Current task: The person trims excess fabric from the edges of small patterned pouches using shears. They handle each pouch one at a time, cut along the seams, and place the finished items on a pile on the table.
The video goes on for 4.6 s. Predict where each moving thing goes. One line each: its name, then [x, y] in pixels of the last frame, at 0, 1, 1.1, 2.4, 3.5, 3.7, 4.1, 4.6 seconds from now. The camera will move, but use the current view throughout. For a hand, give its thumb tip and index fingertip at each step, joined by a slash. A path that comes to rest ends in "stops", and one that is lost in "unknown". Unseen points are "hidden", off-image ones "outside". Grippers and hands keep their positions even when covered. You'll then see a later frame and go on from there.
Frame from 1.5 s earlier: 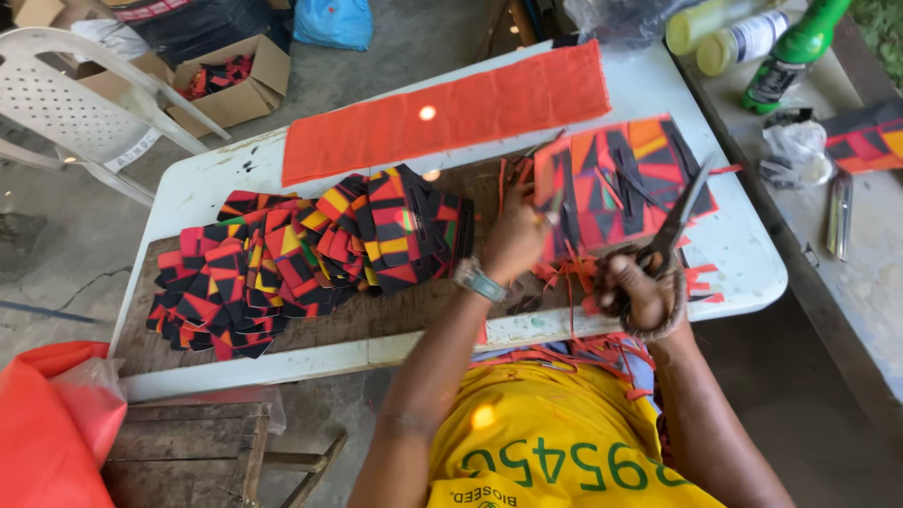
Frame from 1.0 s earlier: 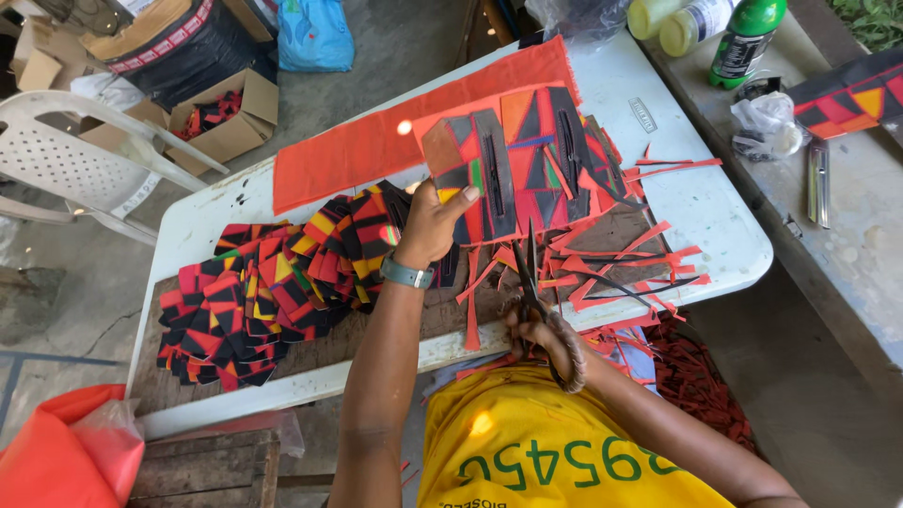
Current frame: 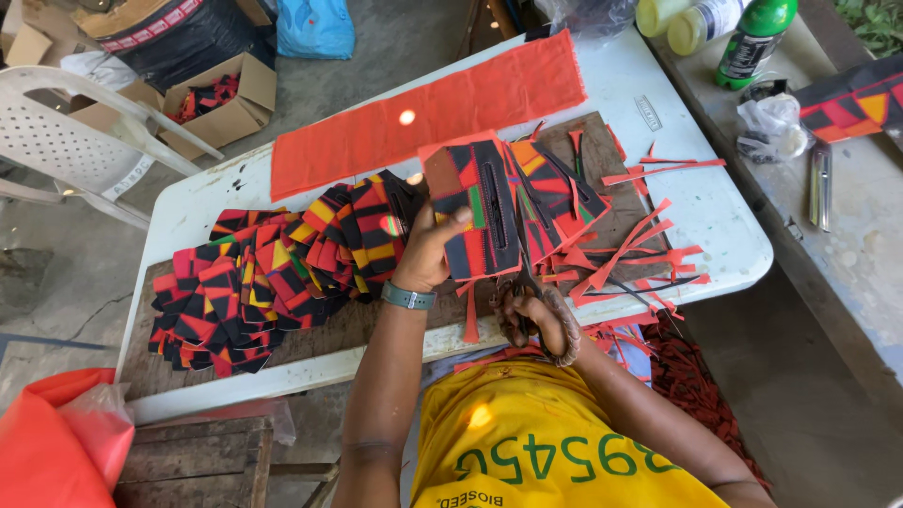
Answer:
large metal shears with wrapped handles: [526, 279] [498, 278] [501, 273] [531, 229] [496, 268] stops
patchwork zipper pouch with brown and green patches: [473, 207] [446, 223] [451, 228] [458, 291] [404, 181] [406, 183] [410, 182] [415, 184]
left hand: [473, 218]/[474, 188] [451, 232]/[441, 199] [450, 236]/[442, 201] [449, 325]/[468, 279] [430, 211]/[433, 194] [432, 212]/[435, 196] [435, 211]/[436, 195] [422, 202]/[425, 187]
right hand: [519, 304]/[511, 313] [500, 303]/[479, 311] [499, 299]/[480, 301] [500, 267]/[491, 260] [480, 294]/[471, 274] [483, 292]/[476, 280] [483, 287]/[481, 292] [484, 290]/[482, 294]

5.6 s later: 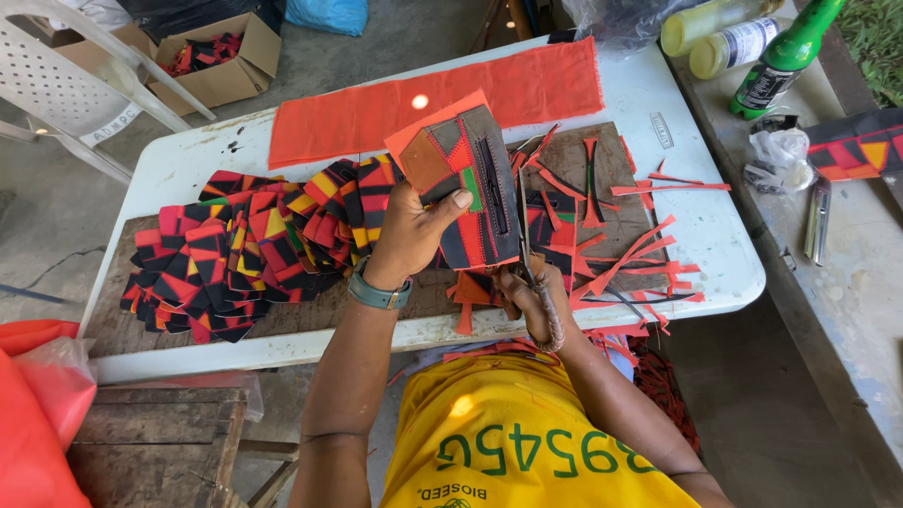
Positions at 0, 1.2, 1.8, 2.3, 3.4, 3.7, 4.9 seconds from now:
large metal shears with wrapped handles: [526, 260] [528, 268] [534, 260] [537, 258] [567, 238] [620, 210] [526, 251]
patchwork zipper pouch with brown and green patches: [460, 186] [476, 202] [482, 212] [487, 231] [490, 268] [531, 255] [416, 186]
left hand: [466, 195]/[467, 179] [475, 192]/[478, 175] [483, 200]/[485, 183] [488, 222]/[493, 208] [496, 264]/[507, 236] [471, 260]/[495, 196] [467, 192]/[465, 179]
right hand: [504, 275]/[496, 278] [502, 283]/[498, 282] [508, 276]/[512, 291] [516, 277]/[507, 272] [547, 261]/[539, 278] [578, 247]/[558, 209] [507, 279]/[491, 270]

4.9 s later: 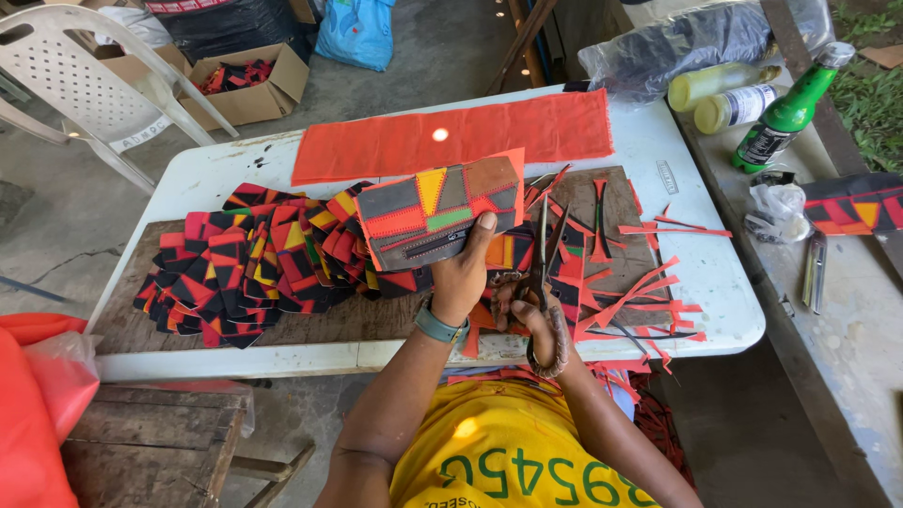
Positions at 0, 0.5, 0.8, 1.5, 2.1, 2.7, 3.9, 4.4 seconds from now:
large metal shears with wrapped handles: [538, 279] [524, 281] [516, 278] [517, 277] [535, 272] [551, 274] [586, 264] [525, 289]
patchwork zipper pouch with brown and green patches: [440, 210] [440, 207] [446, 213] [447, 219] [468, 230] [478, 241] [464, 202] [467, 187]
left hand: [488, 219]/[486, 207] [483, 219]/[480, 201] [494, 222]/[488, 211] [499, 224]/[490, 213] [510, 247]/[509, 240] [515, 259]/[514, 251] [489, 245]/[489, 217] [490, 235]/[495, 214]
right hand: [518, 304]/[502, 295] [505, 306]/[496, 296] [500, 300]/[498, 291] [498, 292]/[495, 304] [513, 289]/[509, 299] [527, 288]/[522, 298] [575, 280]/[553, 300] [503, 309]/[499, 299]

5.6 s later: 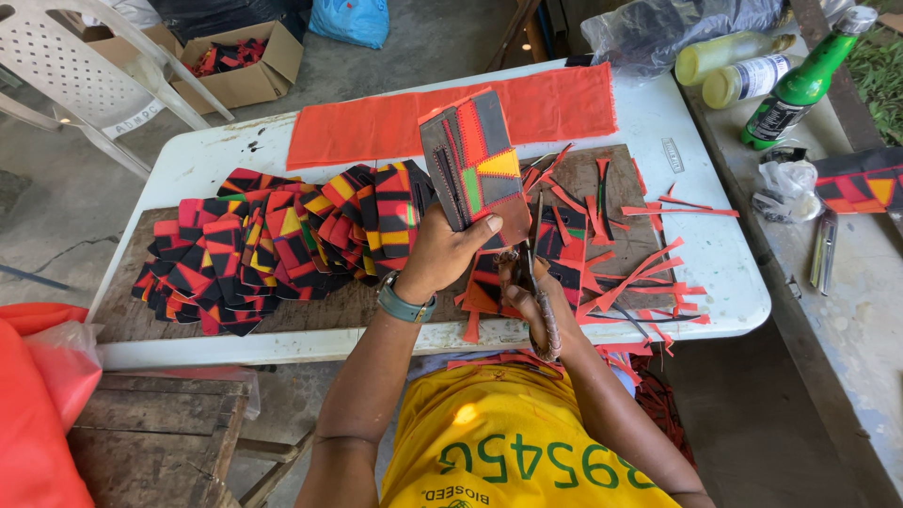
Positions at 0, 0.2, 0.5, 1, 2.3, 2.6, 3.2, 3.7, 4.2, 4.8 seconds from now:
large metal shears with wrapped handles: [529, 270] [530, 268] [531, 267] [531, 268] [552, 270] [550, 270] [557, 262] [554, 264] [593, 239] [623, 227]
patchwork zipper pouch with brown and green patches: [474, 169] [474, 171] [479, 171] [482, 178] [508, 231] [512, 237] [516, 246] [514, 250] [509, 287] [515, 244]
left hand: [497, 219]/[498, 202] [498, 221]/[499, 203] [496, 222]/[493, 198] [486, 194]/[488, 182] [509, 242]/[513, 234] [514, 247]/[518, 229] [512, 225]/[513, 198] [507, 227]/[509, 193] [513, 266]/[527, 234] [550, 253]/[560, 256]
right hand: [509, 291]/[504, 272] [508, 282]/[503, 277] [508, 284]/[504, 289] [507, 286]/[503, 290] [524, 282]/[517, 277] [517, 287]/[517, 295] [520, 275]/[511, 258] [531, 276]/[517, 273] [565, 274]/[545, 249] [570, 243]/[571, 246]

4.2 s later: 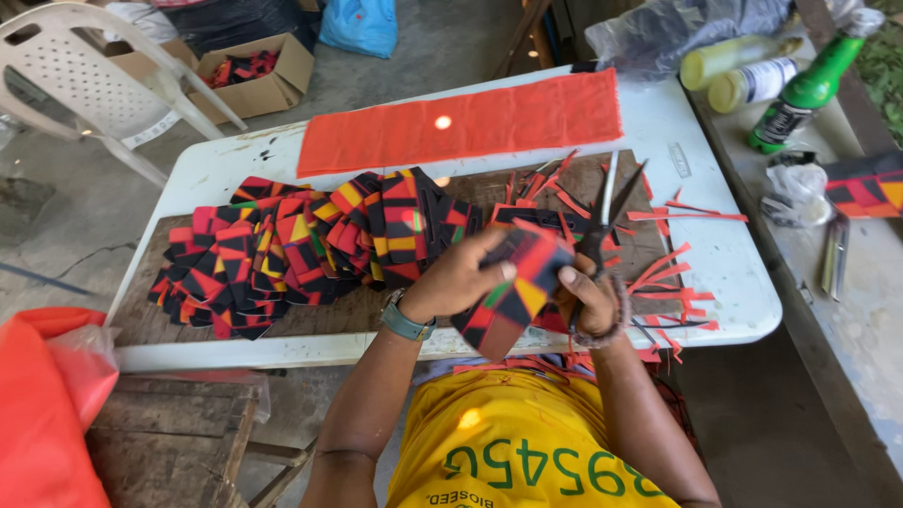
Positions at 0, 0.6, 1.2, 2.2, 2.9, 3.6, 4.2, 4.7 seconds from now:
large metal shears with wrapped handles: [594, 240] [624, 228] [522, 262] [523, 261] [531, 260] [544, 257] [555, 252] [625, 236]
patchwork zipper pouch with brown and green patches: [511, 289] [514, 247] [449, 201] [448, 206] [466, 207] [475, 213] [476, 215] [504, 210]
left hand: [514, 268]/[527, 236] [551, 255]/[561, 258] [492, 202]/[494, 185] [493, 211]/[491, 198] [505, 220]/[502, 210] [517, 226]/[515, 216] [513, 228]/[510, 214] [524, 244]/[522, 220]
right hand: [567, 275]/[547, 251] [571, 244]/[572, 247] [504, 280]/[501, 266] [505, 274]/[502, 285] [511, 278]/[505, 273] [521, 266]/[510, 271] [528, 263]/[518, 280] [564, 263]/[574, 238]

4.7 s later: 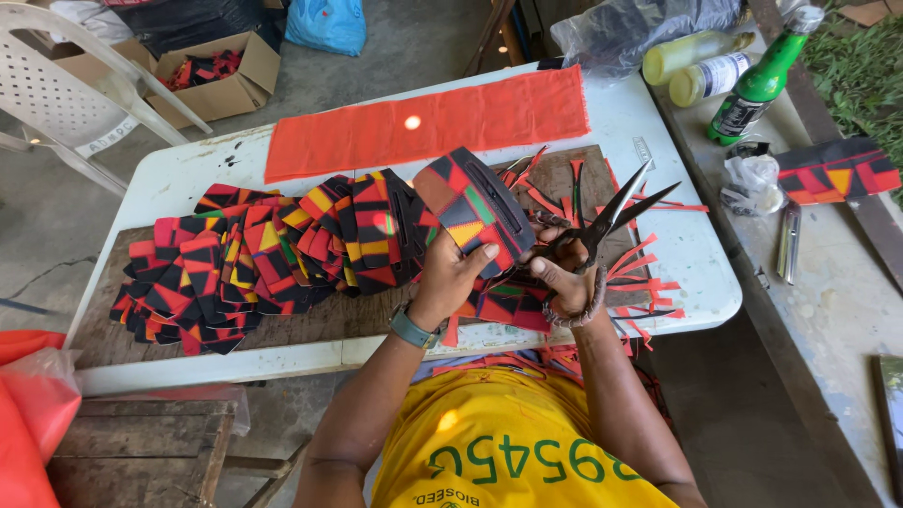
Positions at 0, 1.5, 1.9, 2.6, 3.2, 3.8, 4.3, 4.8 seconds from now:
large metal shears with wrapped handles: [594, 236] [627, 252] [632, 250] [648, 254] [661, 250] stops
patchwork zipper pouch with brown and green patches: [474, 212] [384, 214] stops
orange-backed sheet of joined patchwork pouches: [516, 282] [516, 282] [516, 282] [541, 270] [552, 269] stops
left hand: [495, 245]/[493, 221] outside [447, 233]/[445, 212] [508, 283]/[489, 254] [460, 239]/[456, 236] [471, 239]/[470, 223] [456, 230]/[459, 218] [443, 240]/[460, 221]
right hand: [536, 263]/[545, 238] [582, 264]/[587, 263] [587, 263]/[587, 265] [599, 261]/[597, 263] [610, 258]/[610, 257] stops

